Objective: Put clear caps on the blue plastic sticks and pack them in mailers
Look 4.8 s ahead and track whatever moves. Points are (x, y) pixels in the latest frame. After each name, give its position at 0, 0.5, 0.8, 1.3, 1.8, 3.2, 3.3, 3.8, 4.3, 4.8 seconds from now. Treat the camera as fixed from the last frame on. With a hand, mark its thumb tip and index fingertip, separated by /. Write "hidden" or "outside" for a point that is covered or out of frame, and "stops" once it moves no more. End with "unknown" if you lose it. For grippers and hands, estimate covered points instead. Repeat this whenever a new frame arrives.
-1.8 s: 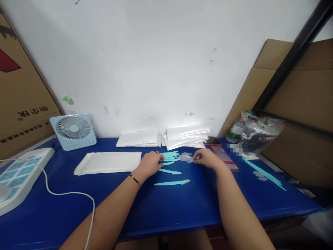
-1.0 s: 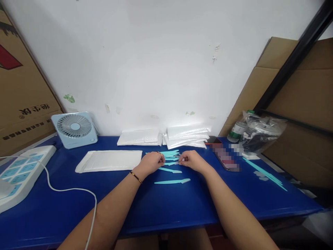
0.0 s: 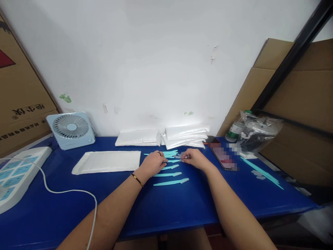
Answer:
left hand: (166, 164)/(168, 163) (167, 170)/(170, 168) (160, 158)/(161, 155) (161, 157)/(160, 159) (162, 156)/(161, 159) (160, 153)/(160, 154) (160, 153)/(160, 154) (162, 154)/(162, 155) (161, 158)/(161, 158) (162, 160)/(161, 161)
right hand: (183, 161)/(182, 161) (179, 166)/(177, 165) (179, 158)/(178, 157) (181, 157)/(180, 159) (180, 157)/(177, 157) (183, 153)/(183, 152) (183, 154)/(183, 152) (180, 157)/(180, 156) (183, 154)/(183, 154) (180, 160)/(180, 160)

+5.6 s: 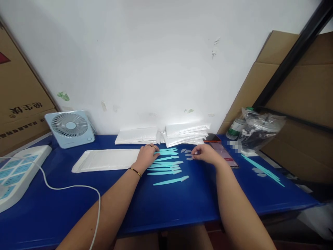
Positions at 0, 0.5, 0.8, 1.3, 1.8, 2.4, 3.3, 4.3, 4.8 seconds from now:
right hand: (193, 156)/(192, 154) (184, 154)/(185, 154) (184, 153)/(183, 153) (185, 152)/(183, 152) (183, 150)/(183, 152) (179, 153)/(176, 153) (186, 152)/(185, 153) (185, 147)/(184, 148) (184, 150)/(181, 149)

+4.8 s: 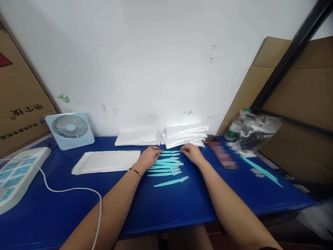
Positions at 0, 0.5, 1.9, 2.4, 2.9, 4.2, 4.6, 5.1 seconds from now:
white bubble mailer: (107, 162) (107, 162) (107, 162) (107, 162) (108, 163) (153, 158) (161, 156) (162, 143)
bunch of blue plastic sticks: (166, 166) (166, 166) (167, 163) (170, 170) (181, 151) (197, 145) (195, 143) (187, 129)
left hand: (159, 154)/(163, 151) (164, 155)/(165, 153) (177, 160)/(175, 160) (182, 180)/(176, 176) (126, 167)/(129, 151) (160, 164)/(163, 150) (166, 162)/(166, 145) (162, 155)/(156, 137)
right hand: (183, 151)/(180, 151) (180, 153)/(177, 152) (163, 147)/(157, 147) (169, 165)/(164, 165) (173, 149)/(176, 150) (190, 140)/(190, 138) (194, 133)/(191, 138) (185, 119)/(182, 127)

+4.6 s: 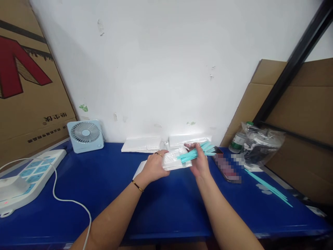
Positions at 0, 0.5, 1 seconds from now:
white bubble mailer: (164, 163) (161, 151) (152, 148)
bunch of blue plastic sticks: (196, 153) (188, 139) (162, 134)
left hand: (168, 170)/(169, 153) (165, 162)/(160, 145) (164, 157)/(156, 142)
right hand: (196, 143)/(193, 147) (187, 130)/(184, 137) (155, 134)/(155, 128)

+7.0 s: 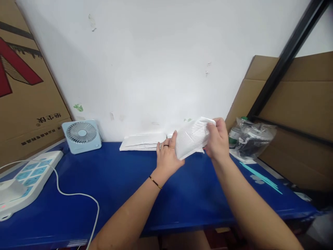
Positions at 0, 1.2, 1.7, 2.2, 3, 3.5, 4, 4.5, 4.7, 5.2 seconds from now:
white bubble mailer: (194, 138) (153, 149) (138, 144) (120, 149) (117, 168) stops
bunch of blue plastic sticks: hidden (178, 161) (173, 167) (173, 167) (173, 169) (172, 172) (167, 174) (171, 174) stops
blue plastic stick: hidden hidden hidden hidden hidden (171, 166) (160, 161) (166, 155) (169, 156) (170, 159)
left hand: (183, 157)/(175, 131) (146, 145)/(152, 141) (119, 150)/(134, 136) (100, 159)/(111, 142) (169, 165)/(171, 156) (171, 171)/(169, 168) (166, 154)/(164, 156) (165, 154)/(165, 148) (168, 157)/(168, 158) (169, 162)/(168, 163)
right hand: (209, 124)/(208, 126) (186, 150)/(186, 157) (182, 152)/(182, 157) (183, 153)/(183, 158) (183, 176)/(179, 157) (181, 181)/(173, 167) (179, 180)/(172, 167) (173, 155)/(172, 156) (178, 155)/(177, 156) (180, 169)/(180, 167)

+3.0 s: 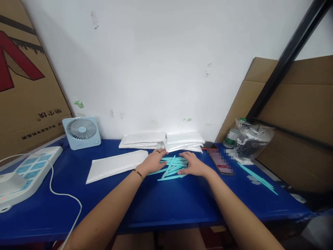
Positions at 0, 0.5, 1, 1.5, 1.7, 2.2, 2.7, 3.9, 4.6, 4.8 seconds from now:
bunch of blue plastic sticks: (171, 167) (170, 170) (164, 171) (169, 172) stops
blue plastic stick: hidden (169, 164) (159, 159) (164, 153) (167, 155) (168, 158) hidden hidden hidden hidden
left hand: (167, 163)/(169, 154) (169, 169)/(167, 166) (164, 153)/(162, 154) (164, 152)/(164, 147) (166, 155)/(167, 156) (167, 160)/(166, 161) (164, 159)/(162, 161) (167, 166)/(164, 167) (166, 166)/(164, 167) (162, 159)/(161, 161)
right hand: (180, 175)/(178, 156) (178, 179)/(171, 165) (176, 178)/(170, 165) (171, 153)/(171, 154) (176, 154)/(175, 154) (178, 167)/(178, 166) (181, 161)/(182, 162) (178, 166)/(179, 166) (176, 166)/(178, 166) (181, 160)/(183, 161)

